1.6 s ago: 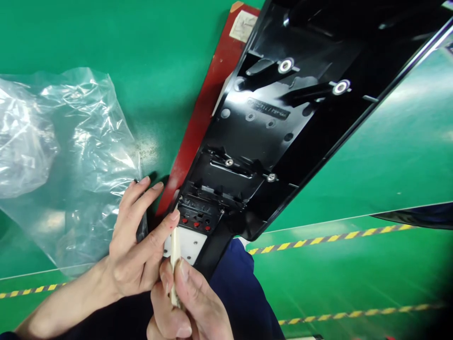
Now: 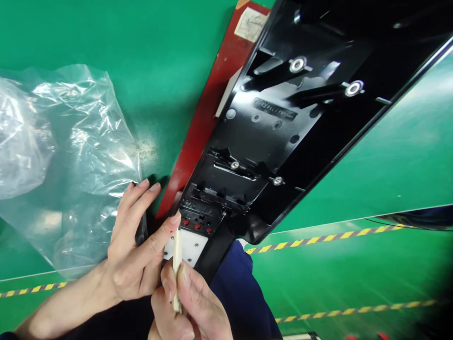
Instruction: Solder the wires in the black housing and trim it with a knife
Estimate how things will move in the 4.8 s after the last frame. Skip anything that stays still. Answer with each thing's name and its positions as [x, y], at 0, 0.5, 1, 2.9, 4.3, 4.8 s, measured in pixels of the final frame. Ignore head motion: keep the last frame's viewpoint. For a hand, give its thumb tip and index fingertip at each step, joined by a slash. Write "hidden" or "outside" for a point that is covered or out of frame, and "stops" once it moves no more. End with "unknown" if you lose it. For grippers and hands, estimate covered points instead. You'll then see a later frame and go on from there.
black plastic housing: [274, 130] [274, 131] [273, 130] [265, 129] [263, 141] [255, 141]
cream-handled knife: [177, 261] [177, 260] [177, 260] hidden [225, 303] [219, 296]
left hand: [157, 234]/[179, 213] [157, 233]/[179, 213] [157, 232]/[176, 215] [160, 224]/[183, 200] [155, 224]/[176, 206] [156, 224]/[176, 207]

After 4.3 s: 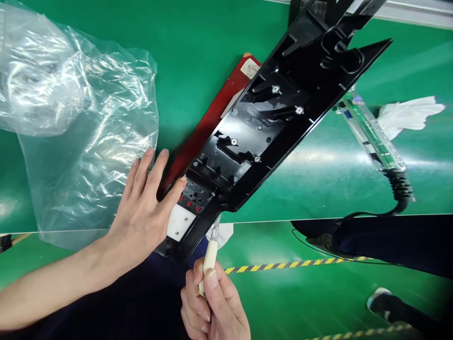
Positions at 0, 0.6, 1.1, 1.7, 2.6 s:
cream-handled knife: [210, 257] [206, 252] [232, 248] [203, 207] hidden
right hand: [210, 263]/[194, 283] [210, 260]/[191, 276] [233, 267]/[226, 228] [216, 233]/[201, 186] [217, 227]/[195, 183]

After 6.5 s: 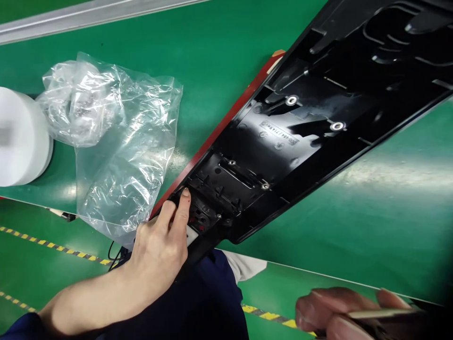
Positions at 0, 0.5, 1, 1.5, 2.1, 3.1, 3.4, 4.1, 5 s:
black plastic housing: [276, 146] [274, 147] [260, 144] [224, 156] [213, 158] [190, 122] [189, 36] hidden hidden
cream-handled knife: hidden hidden hidden [291, 224] [310, 286] [179, 72] hidden hidden hidden
clear plastic bag: [131, 156] [131, 156] [131, 156] [137, 178] [128, 204] [130, 143] outside hidden outside
left hand: [169, 216]/[185, 191] [168, 237]/[184, 224] [101, 180]/[72, 157] [148, 188]/[152, 173] [158, 190]/[163, 169] unknown

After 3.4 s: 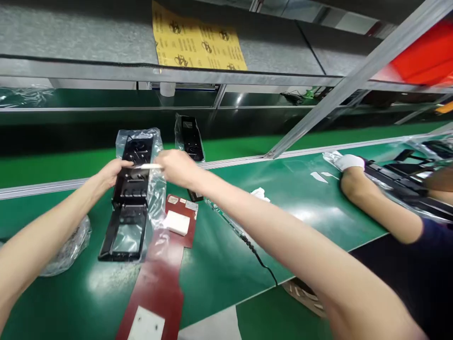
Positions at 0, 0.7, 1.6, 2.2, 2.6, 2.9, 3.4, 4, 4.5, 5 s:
cream-handled knife: [149, 166] [261, 173] [335, 200] [321, 199] [310, 199] stops
clear plastic bag: [147, 189] hidden [158, 163] hidden hidden hidden hidden hidden hidden hidden
red fixture plate with white blocks: [161, 274] [161, 274] [161, 274] [161, 274] [155, 260] [156, 258] [156, 261] [154, 281] stops
black plastic housing: [190, 137] [190, 137] [185, 158] [179, 186] [96, 259] [82, 260] [66, 268] [92, 260] [128, 243] [183, 218]
clear plastic bag: [179, 138] [179, 138] [187, 166] [196, 202] [89, 246] [53, 227] [36, 236] [63, 217] [82, 215] [98, 213]
right hand: [164, 167]/[162, 168] [257, 175]/[258, 183] [327, 203]/[331, 205] [379, 245]/[369, 212] outside outside/[135, 313] outside/[118, 337] [132, 310]/[124, 291] unknown

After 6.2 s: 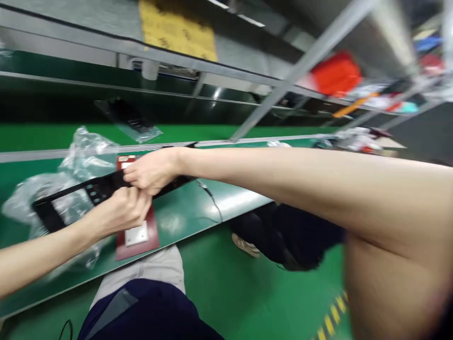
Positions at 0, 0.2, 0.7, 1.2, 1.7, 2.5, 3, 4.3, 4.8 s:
black plastic housing: [117, 184] [115, 179] [138, 164] [141, 174] [139, 175] [136, 178] [136, 183] stops
left hand: [140, 197]/[144, 192] [140, 188]/[138, 186] [130, 185]/[128, 186] [137, 183]/[138, 186] unknown
right hand: [140, 186]/[148, 179] [134, 179]/[151, 170] [130, 168]/[139, 166] [137, 166]/[143, 165] [163, 201]/[157, 201] [126, 259]/[126, 243] [140, 207]/[144, 190] [42, 184]/[41, 188] [156, 194]/[155, 191]

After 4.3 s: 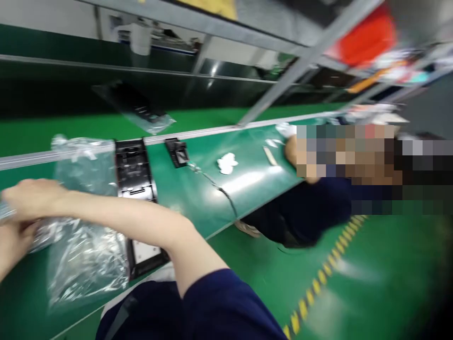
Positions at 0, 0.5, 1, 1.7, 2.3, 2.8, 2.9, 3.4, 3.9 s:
small metal insert nut: hidden hidden [202, 219] [179, 217] [164, 212] [157, 210] [156, 210] [150, 208] [151, 207]
small metal insert nut: hidden hidden [119, 232] [138, 232] [132, 225] hidden hidden hidden [130, 215]
right hand: [19, 211]/[20, 213] [171, 218]/[170, 214] [202, 219]/[200, 215] [179, 217]/[178, 211] [167, 212]/[163, 212] [154, 202]/[151, 207] [154, 202]/[152, 207] [154, 209]/[152, 208] [156, 211]/[152, 208]

